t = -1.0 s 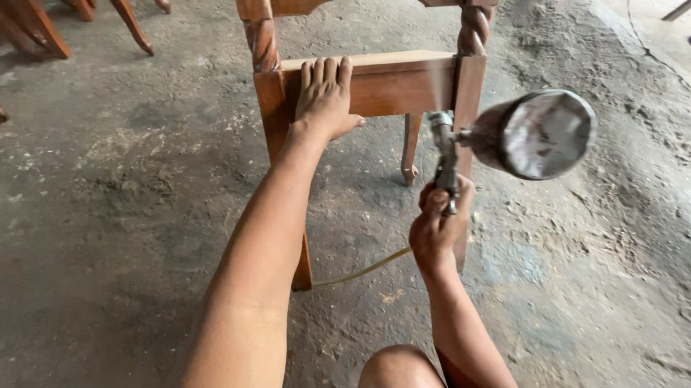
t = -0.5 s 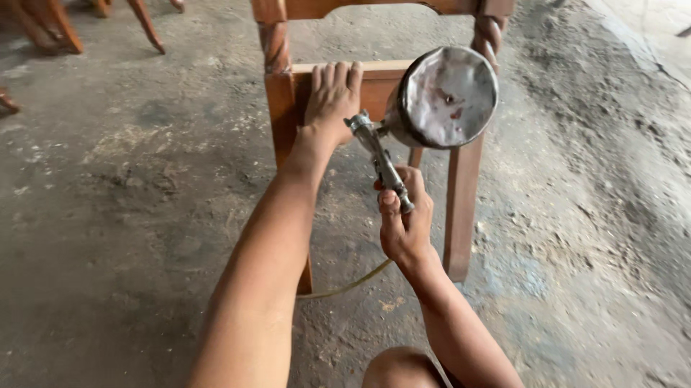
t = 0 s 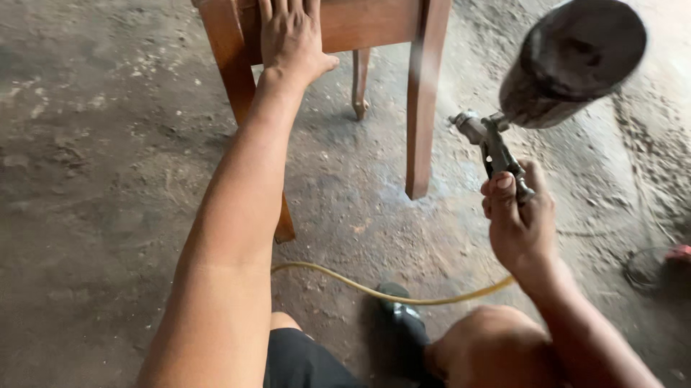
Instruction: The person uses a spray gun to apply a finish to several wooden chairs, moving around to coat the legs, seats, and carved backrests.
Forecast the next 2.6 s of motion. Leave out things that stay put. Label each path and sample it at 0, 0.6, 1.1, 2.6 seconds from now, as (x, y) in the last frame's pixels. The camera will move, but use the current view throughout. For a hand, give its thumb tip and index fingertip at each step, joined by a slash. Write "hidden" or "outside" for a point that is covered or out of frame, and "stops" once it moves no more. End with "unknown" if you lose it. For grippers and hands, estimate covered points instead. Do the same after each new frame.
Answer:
metal spray gun with paint cup: (513, 116) (448, 278) (463, 281) (477, 242)
wooden chair with twisted back posts: (340, 24) (332, 98) (339, 153) (363, 181)
yellow air hose: (378, 293) (308, 357) outside (351, 375)
left hand: (333, 65)/outside (306, 100)/(302, 62) (313, 152)/(313, 118) (323, 361)/(322, 362)
right hand: (507, 173)/(501, 177) (439, 322)/(423, 324) (454, 325)/(442, 327) (468, 295)/(460, 288)

